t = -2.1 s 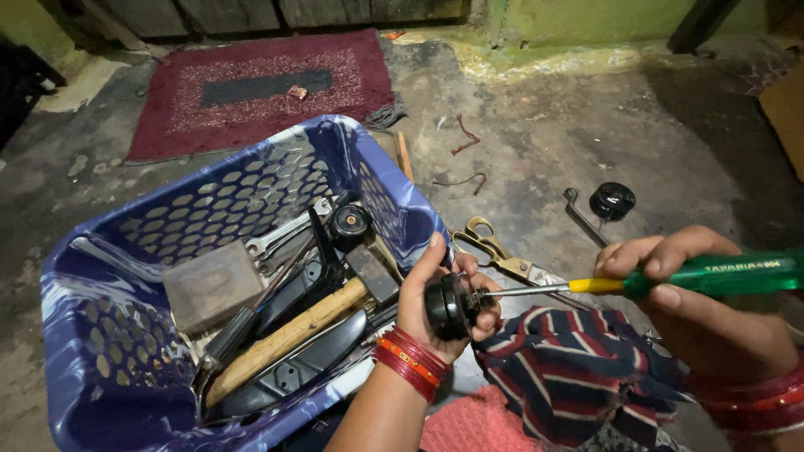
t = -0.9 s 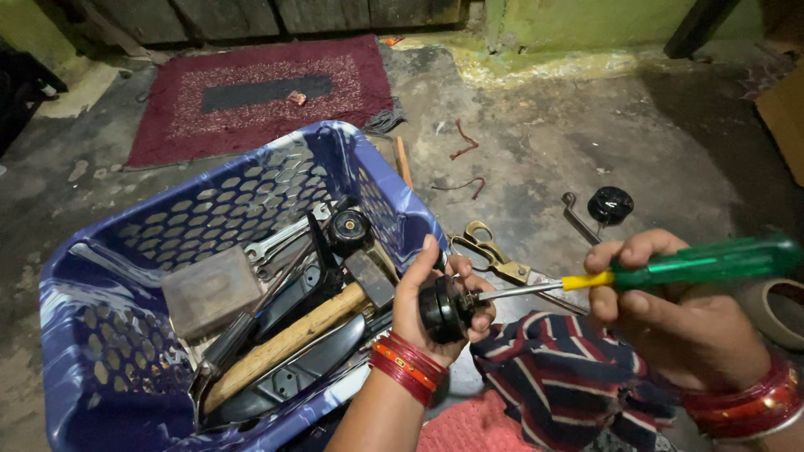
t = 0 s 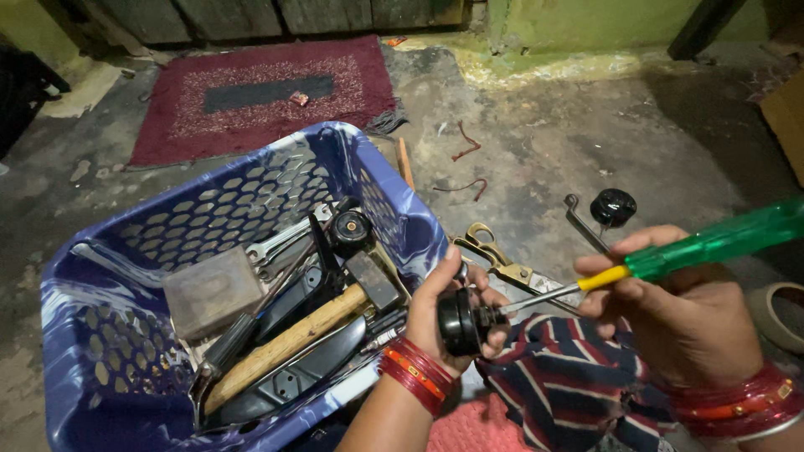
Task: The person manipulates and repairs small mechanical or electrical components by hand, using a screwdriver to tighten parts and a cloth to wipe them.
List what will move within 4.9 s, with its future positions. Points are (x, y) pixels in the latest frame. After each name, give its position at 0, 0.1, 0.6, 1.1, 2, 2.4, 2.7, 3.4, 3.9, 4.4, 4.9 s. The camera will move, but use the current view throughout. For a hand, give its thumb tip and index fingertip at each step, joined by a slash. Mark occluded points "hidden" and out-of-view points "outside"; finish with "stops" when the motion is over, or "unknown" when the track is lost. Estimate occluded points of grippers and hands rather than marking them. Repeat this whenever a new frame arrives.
green-handled screwdriver: (651, 264) (653, 265) (652, 264) (677, 280) (654, 269) (657, 288) (662, 274) (666, 277) (673, 276) (659, 251) (648, 246)
black bicycle bell: (464, 321) (466, 324) (462, 320) (465, 320) (464, 319) (461, 318) (469, 323) (469, 324) (477, 330) (502, 339) (489, 334)
left hand: (445, 250)/(478, 287) (449, 250)/(482, 286) (444, 248)/(477, 281) (445, 247)/(479, 280) (444, 247)/(479, 281) (441, 246)/(476, 281) (452, 251)/(486, 284) (450, 250)/(487, 284) (462, 253)/(494, 291) (489, 264)/(507, 284) (469, 257)/(497, 286)
right hand: (634, 277)/(626, 247) (626, 277)/(629, 252) (603, 290)/(602, 269) (615, 285)/(613, 267) (589, 283)/(592, 273) (583, 312)/(568, 288) (578, 302)/(576, 289) (572, 309)/(561, 295) (559, 301)/(575, 307) (575, 276)/(598, 313) (572, 284)/(553, 293)

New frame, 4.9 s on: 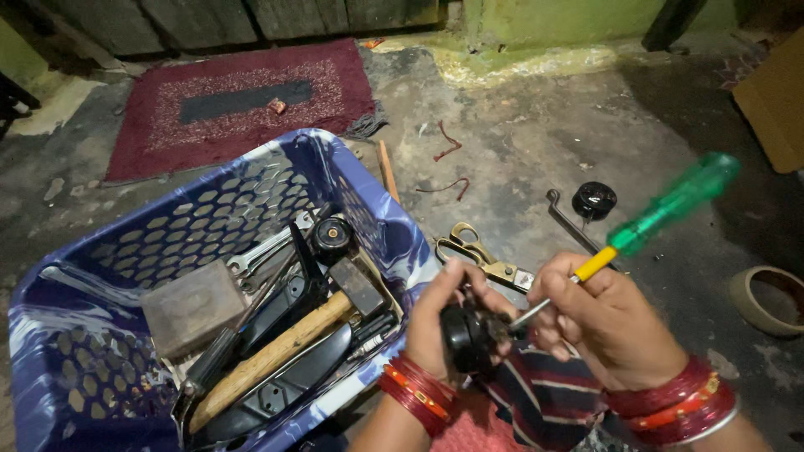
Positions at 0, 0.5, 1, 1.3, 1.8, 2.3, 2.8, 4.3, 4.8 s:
green-handled screwdriver: (624, 241) (633, 251) (660, 267) (642, 247) (656, 263) (641, 243) (601, 237) (522, 276) (522, 276)
black bicycle bell: (472, 336) (466, 334) (472, 336) (477, 340) (469, 333) (472, 334) (486, 333) (529, 346) (511, 350)
left hand: (449, 259)/(479, 287) (443, 256)/(479, 286) (446, 257)/(475, 286) (457, 260)/(481, 288) (443, 255)/(476, 282) (444, 255)/(476, 282) (467, 264)/(482, 279) (516, 374)/(515, 349) (436, 338)/(438, 324)
right hand: (552, 282)/(535, 292) (548, 304)/(540, 302) (543, 295)/(567, 327) (548, 285)/(554, 327) (544, 320)/(531, 308) (536, 307)/(545, 319) (533, 289)/(545, 325) (535, 367)/(534, 304) (541, 365)/(533, 326)

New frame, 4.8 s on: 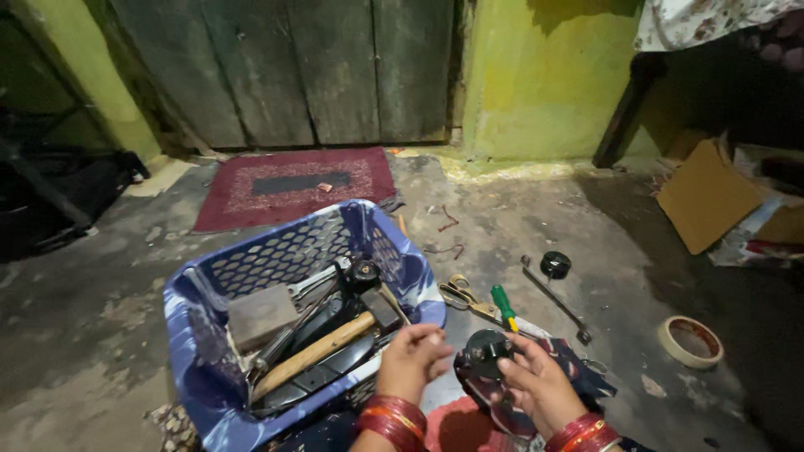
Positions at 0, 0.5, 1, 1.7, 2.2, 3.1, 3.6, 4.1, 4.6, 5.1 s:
black bicycle bell: (487, 353) (465, 350) (415, 306) (444, 342) (435, 356) (449, 351) (457, 349) (445, 358) (455, 342) (468, 354)
striped cloth: (559, 377) (559, 377) (559, 377) (490, 335) (481, 327) (480, 345) (486, 363) (483, 363) (488, 343) (478, 331)
left hand: (436, 335)/(437, 329) (405, 325)/(408, 327) (397, 288)/(425, 295) (428, 327)/(432, 327) (424, 338)/(426, 341) (451, 352)/(449, 362) (447, 329)/(450, 340) (417, 323)/(452, 351) (436, 315)/(458, 346) (430, 336)/(456, 335)
right hand: (506, 359)/(504, 339) (489, 350)/(469, 346) (444, 317)/(433, 295) (507, 331)/(504, 312) (467, 381)/(446, 353) (455, 371)/(463, 346) (482, 348)/(482, 343) (488, 341)/(475, 329) (505, 317)/(486, 307) (444, 360)/(442, 330)

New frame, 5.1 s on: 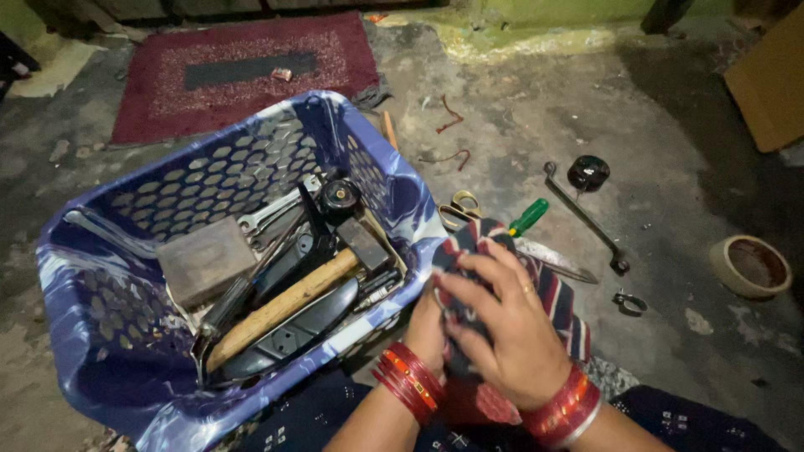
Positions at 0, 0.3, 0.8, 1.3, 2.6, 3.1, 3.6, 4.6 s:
black bicycle bell: (483, 300) (494, 309) (450, 303) (476, 299) hidden (448, 256) (430, 393) hidden
striped cloth: (509, 289) (529, 315) (476, 276) (498, 303) (471, 273) (494, 285) (498, 270) (513, 303)
left hand: (432, 276)/(466, 271) (465, 280)/(490, 285) (437, 257)/(468, 254) (461, 275)/(486, 282) (422, 259)/(451, 246) (409, 240)/(427, 239) (425, 256)/(446, 261) (433, 338)/(405, 298)
right hand: (456, 322)/(453, 284) (524, 261)/(496, 260) (473, 340)/(457, 294) (493, 279)/(488, 254) (482, 320)/(439, 285) (519, 293)/(495, 271) (529, 258)/(533, 234) (556, 283)/(552, 265)

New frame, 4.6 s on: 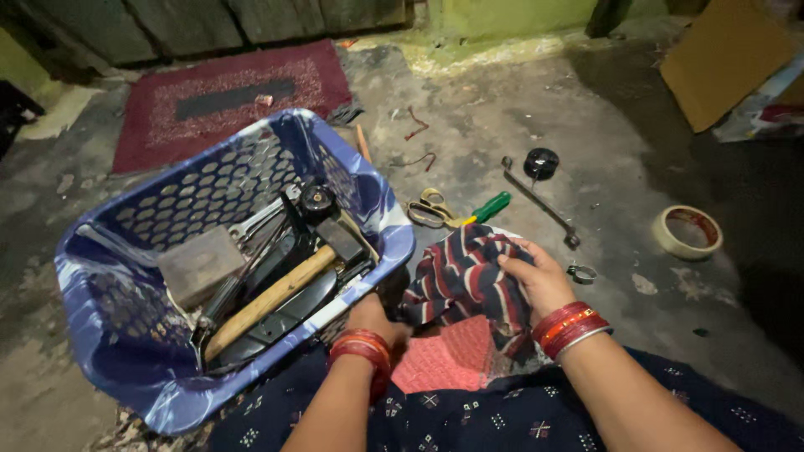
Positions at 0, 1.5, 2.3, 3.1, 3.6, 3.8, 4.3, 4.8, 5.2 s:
black bicycle bell: hidden (443, 304) (447, 267) (344, 257) (338, 235) (305, 217) (257, 235) stops
striped cloth: (471, 282) (439, 282) stops
left hand: (408, 322)/(381, 289) (429, 267)/(445, 276) (390, 241)/(406, 249) (239, 252)/(273, 247) (224, 257)/(258, 246) (172, 262)/(209, 243) (152, 270)/(187, 244) (188, 244)/(208, 235) (277, 208)/(285, 204)
right hand: (503, 259)/(500, 245) (432, 336)/(432, 267) (434, 286)/(450, 240) (350, 277)/(324, 231) (322, 250)/(330, 210) (291, 236)/(289, 196) (264, 244)/(250, 220) (292, 222)/(285, 210) (391, 219)/(388, 215)

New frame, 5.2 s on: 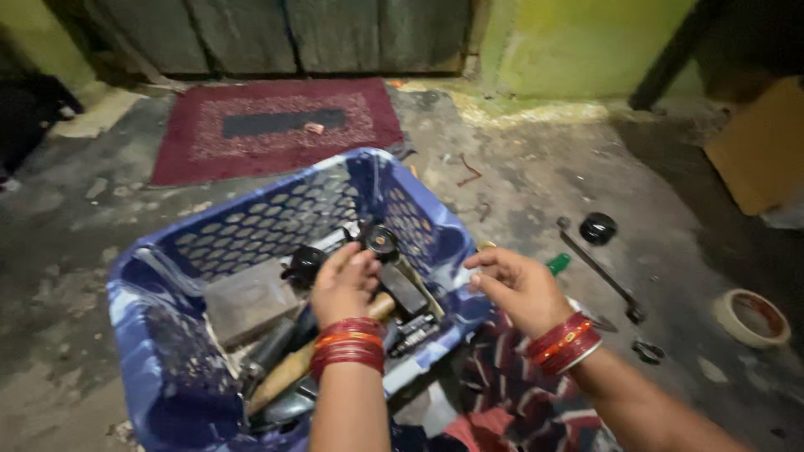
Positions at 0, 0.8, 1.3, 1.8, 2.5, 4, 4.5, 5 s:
striped cloth: (521, 377) (555, 400) (563, 404) (552, 398) (517, 372) (603, 389) (595, 392) (632, 382)
small metal ring clamp: (648, 352) (648, 352) (648, 352) (648, 352) hidden (536, 315) (452, 328) (505, 379)
left hand: (354, 252)/(357, 247) (553, 402)/(539, 349) (531, 340)/(515, 340) (630, 334)/(625, 323) (665, 385)/(672, 376) (535, 293)/(541, 312) (445, 320)/(451, 325) (517, 386)/(503, 365)
right hand: (479, 279)/(473, 273) (554, 375)/(546, 355) (570, 394)/(556, 333) (582, 402)/(566, 356) (549, 385)/(538, 347) (591, 333)/(577, 324) (637, 341)/(620, 338) (723, 317)/(714, 306)

